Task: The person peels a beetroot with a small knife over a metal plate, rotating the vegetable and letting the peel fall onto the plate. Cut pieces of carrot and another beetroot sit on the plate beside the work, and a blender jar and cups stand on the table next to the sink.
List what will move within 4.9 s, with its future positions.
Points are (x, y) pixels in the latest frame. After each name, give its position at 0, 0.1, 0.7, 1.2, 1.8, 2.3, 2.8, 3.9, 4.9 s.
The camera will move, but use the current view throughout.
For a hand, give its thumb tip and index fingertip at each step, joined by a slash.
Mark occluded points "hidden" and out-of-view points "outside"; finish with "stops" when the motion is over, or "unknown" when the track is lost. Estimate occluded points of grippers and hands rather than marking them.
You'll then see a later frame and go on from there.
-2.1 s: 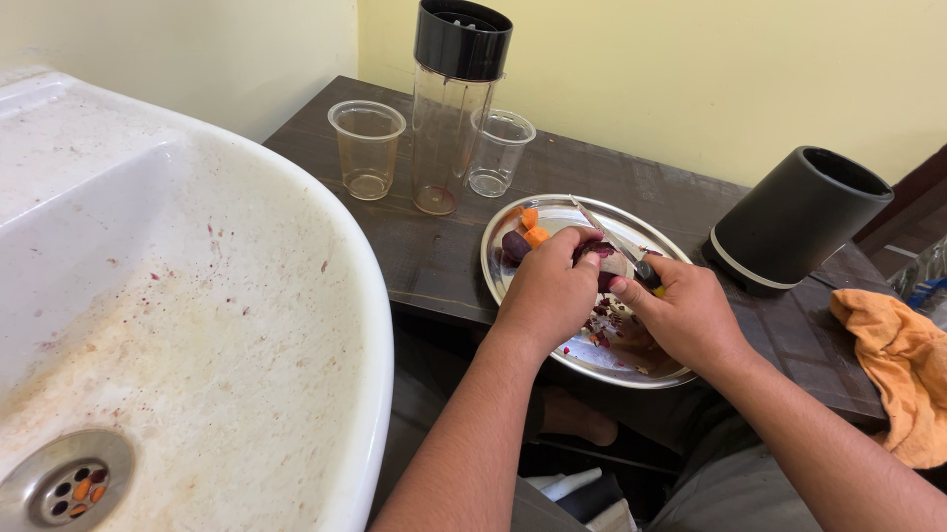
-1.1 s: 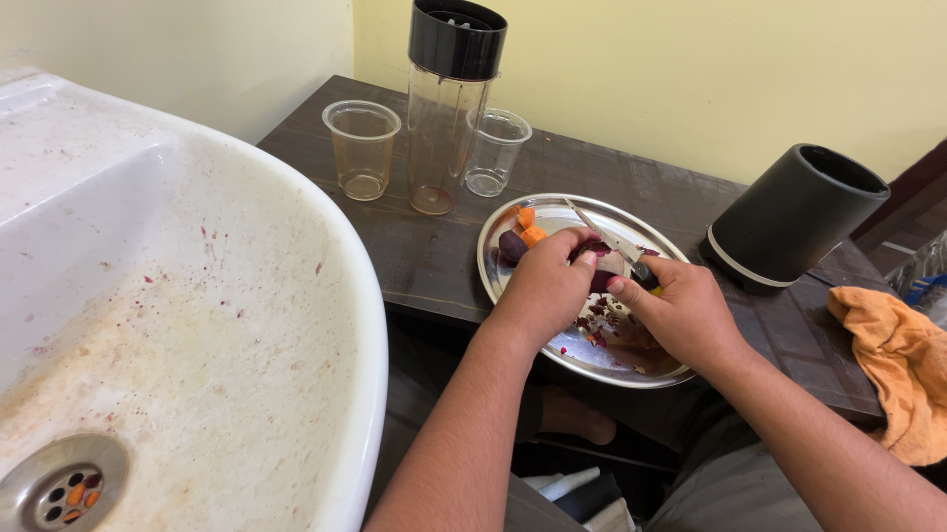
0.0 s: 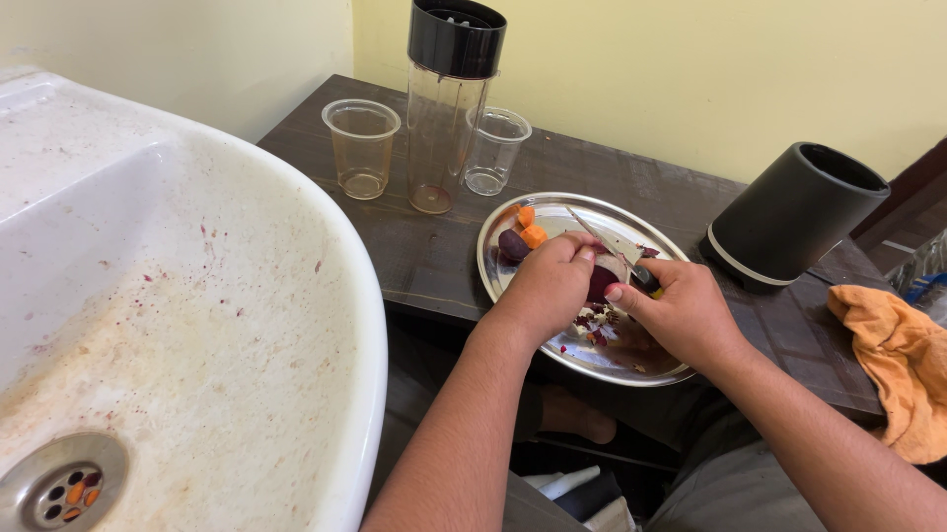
partly peeled beetroot: (601, 275) (600, 274) (595, 263) (590, 254) (603, 268) stops
left hand: (586, 245)/(597, 241) (587, 247)/(595, 244) (586, 248)/(591, 233) (584, 244)/(582, 226) (607, 259)/(601, 243) stops
right hand: (609, 294)/(628, 293) (609, 288)/(628, 297) (636, 254)/(648, 300) (636, 254)/(645, 291) (609, 291)/(632, 282) stops

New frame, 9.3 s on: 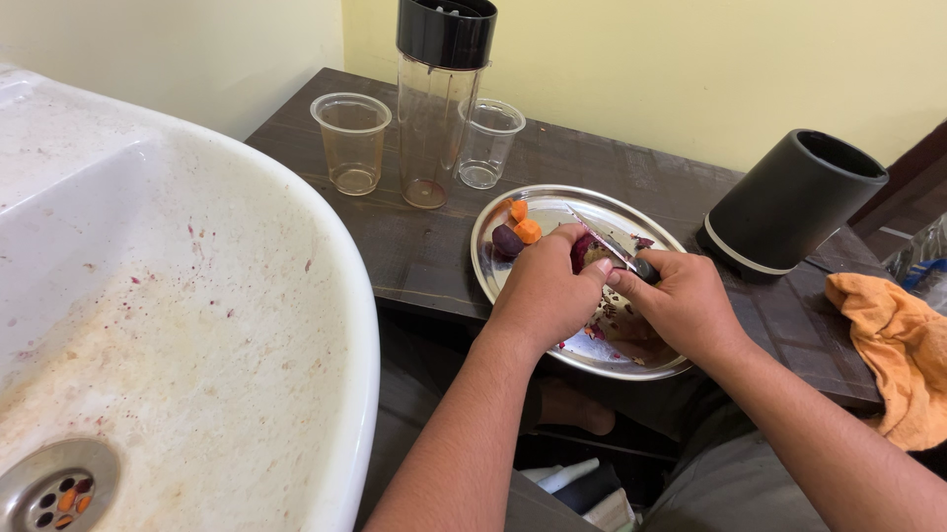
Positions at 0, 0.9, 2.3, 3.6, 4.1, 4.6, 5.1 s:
small knife with black and yellow handle: (618, 253) (637, 228) (622, 243) (620, 242) (618, 247) (625, 246) (645, 229)
right hand: (607, 274)/(630, 291) (629, 252)/(637, 268) (602, 287)/(626, 273) (603, 281)/(624, 269) (605, 279)/(628, 277) (614, 278)/(626, 278) (635, 249)/(648, 275)

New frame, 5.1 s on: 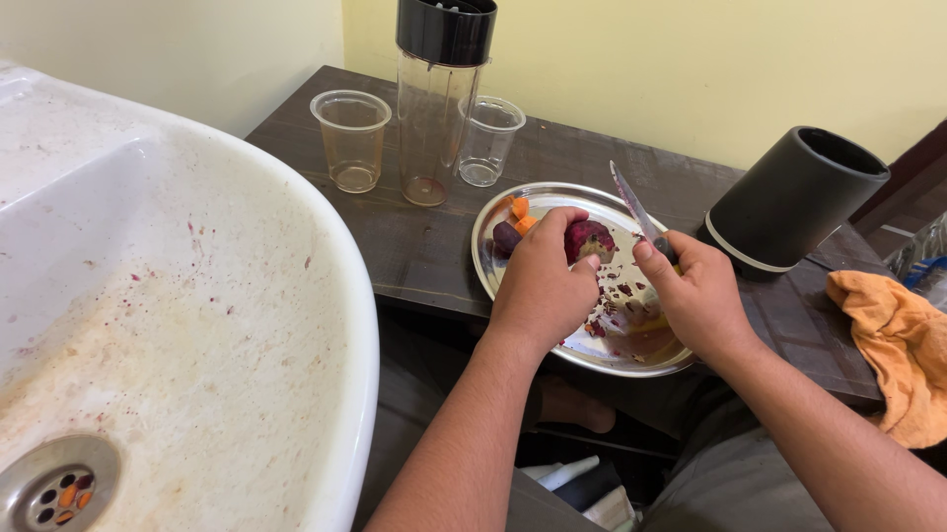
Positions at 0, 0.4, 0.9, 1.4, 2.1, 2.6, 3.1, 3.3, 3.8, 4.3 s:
small knife with black and yellow handle: (647, 226) (624, 236) (621, 237) (620, 241) (636, 226) (624, 236) stops
right hand: (636, 246)/(649, 272) (603, 273)/(632, 268) (603, 273)/(633, 272) (605, 274)/(625, 269) (630, 250)/(640, 268) (609, 270)/(627, 266) (610, 268)/(626, 273) (610, 268)/(625, 266) (610, 267)/(620, 258) (612, 270)/(626, 265)

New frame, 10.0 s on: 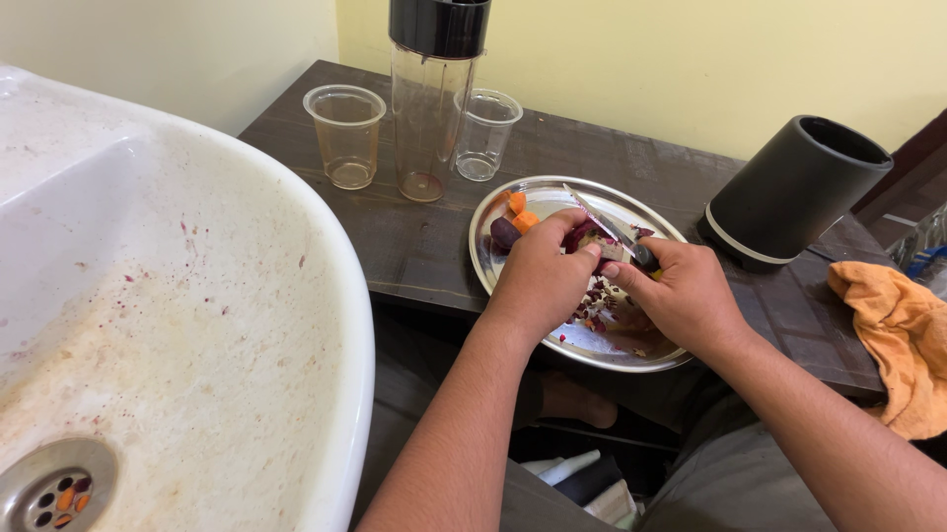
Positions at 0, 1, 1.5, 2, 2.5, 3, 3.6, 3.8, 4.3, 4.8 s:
small knife with black and yellow handle: (617, 235) (619, 251) (623, 233) (616, 237) (635, 227) (630, 218) (631, 220) (623, 224) (621, 227) (615, 226)
left hand: (595, 246)/(585, 217) (597, 241)/(602, 246) (600, 249)/(597, 226) (603, 255)/(596, 235) (597, 246)/(586, 225) (595, 242)/(585, 217) (609, 245)/(592, 214) (618, 253)/(589, 218) (617, 257)/(582, 224) (615, 259)/(578, 224)
right hand: (605, 267)/(620, 261) (608, 271)/(626, 284) (623, 254)/(628, 265) (628, 247)/(640, 283) (622, 247)/(638, 263) (623, 250)/(636, 250) (610, 263)/(635, 259) (612, 267)/(631, 255) (612, 261)/(632, 257) (609, 259)/(623, 249)

